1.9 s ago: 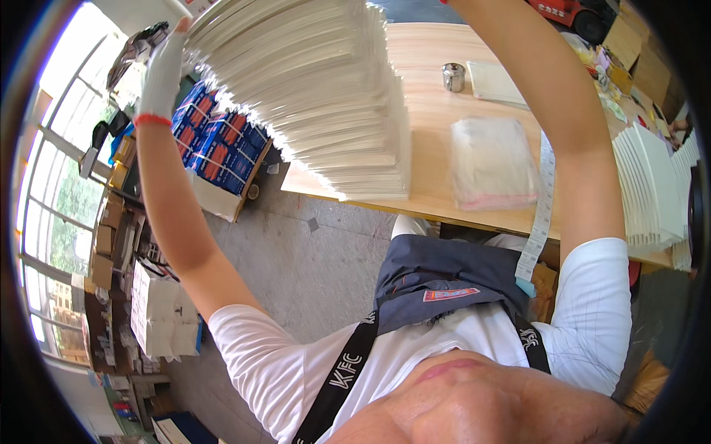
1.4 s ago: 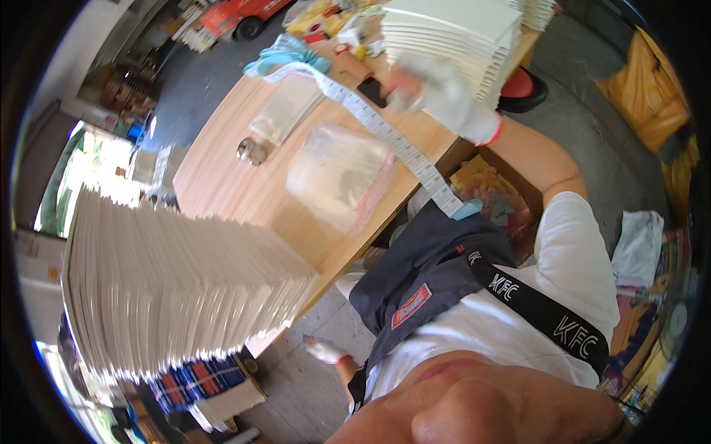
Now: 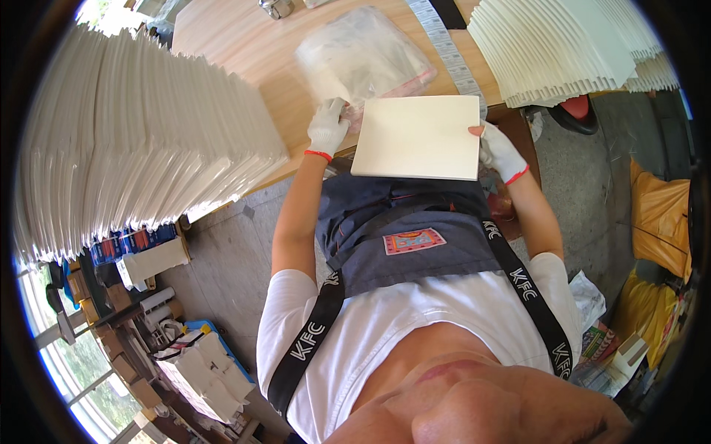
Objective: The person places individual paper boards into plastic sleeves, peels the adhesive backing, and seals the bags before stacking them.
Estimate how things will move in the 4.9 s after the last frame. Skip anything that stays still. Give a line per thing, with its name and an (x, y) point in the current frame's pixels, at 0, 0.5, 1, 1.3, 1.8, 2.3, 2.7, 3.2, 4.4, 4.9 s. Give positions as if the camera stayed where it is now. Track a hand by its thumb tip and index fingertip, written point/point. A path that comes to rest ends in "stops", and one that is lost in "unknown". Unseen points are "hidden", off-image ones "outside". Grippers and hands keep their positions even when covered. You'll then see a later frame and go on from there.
cream paper board: (417, 137) (408, 117) (402, 116) (380, 87) (372, 89) (374, 98) (369, 98) (364, 110) (365, 106) (372, 135)
clear plastic sleeve: (362, 61) (352, 60) (355, 73) (369, 81) (369, 91) (372, 100) (367, 99) (362, 106) (361, 102) (372, 133)
long strip of barcode labels: (447, 50) (447, 50) (447, 50) (447, 50) (447, 50) (447, 50) (447, 50) (460, 78) (440, 35) (440, 35)
small barcode sticker: hidden hidden hidden hidden hidden hidden hidden hidden (418, 116) (368, 89)
left hand: (341, 118)/(344, 107) (345, 126)/(348, 108) (390, 153)/(395, 149) (383, 154)/(388, 152) (364, 157)/(370, 159) (350, 168)/(348, 161) (358, 163)/(354, 166) (346, 170)/(344, 164) (365, 160)/(369, 160) (357, 190)/(356, 190)
right hand: (471, 127)/(457, 117) (451, 138)/(446, 132) (437, 146)/(432, 141) (417, 137)/(404, 133) (376, 158)/(377, 152) (510, 190)/(513, 188) (425, 135)/(424, 123) (470, 119)/(478, 116) (433, 116)/(428, 109) (375, 81)/(379, 74)

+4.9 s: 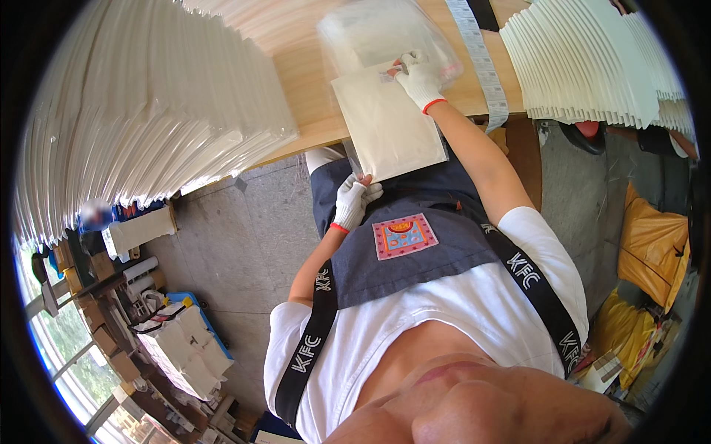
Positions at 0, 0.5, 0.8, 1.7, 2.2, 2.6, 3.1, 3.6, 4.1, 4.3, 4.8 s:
cream paper board: (388, 122) (408, 106) (166, 9) hidden hidden hidden hidden hidden hidden hidden hidden
clear plastic sleeve: (387, 120) (403, 102) (166, 9) hidden hidden hidden hidden hidden hidden hidden hidden
cream paper board: hidden hidden hidden hidden hidden hidden hidden (486, 70) (422, 106) (428, 105) (431, 109)
clear plastic sleeve: hidden hidden (391, 51) (391, 51) (391, 51) (391, 51) (393, 48) (367, 38) (381, 38) (381, 37) (383, 55)
left hand: (365, 177)/(364, 177) (375, 162)/(372, 153) unknown
right hand: (398, 67)/(403, 61) (451, 125)/(442, 118) outside (594, 25)/(565, 9) (641, 108)/(638, 115) (656, 109)/(654, 113) (663, 103)/(665, 121) (559, 111)/(542, 97) (462, 141)/(457, 129) (461, 144)/(455, 132) (452, 159)/(446, 147)

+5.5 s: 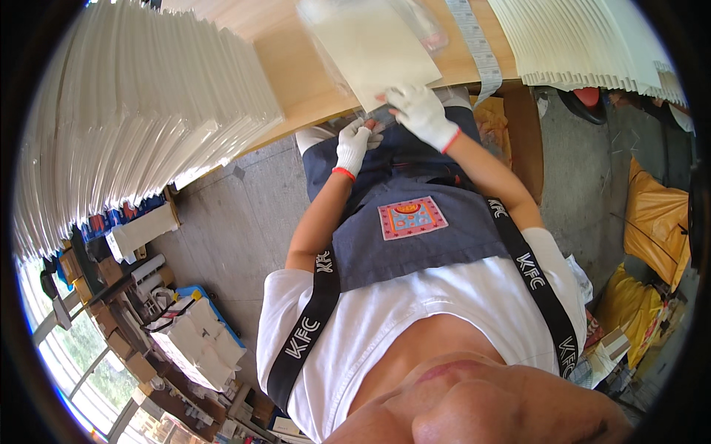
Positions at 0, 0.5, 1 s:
left hand: (369, 127)/(375, 123) (353, 128)/(363, 127) (348, 134)/(351, 133)
right hand: (392, 111)/(381, 96) (368, 128)/(372, 121) (513, 143)/(517, 145)

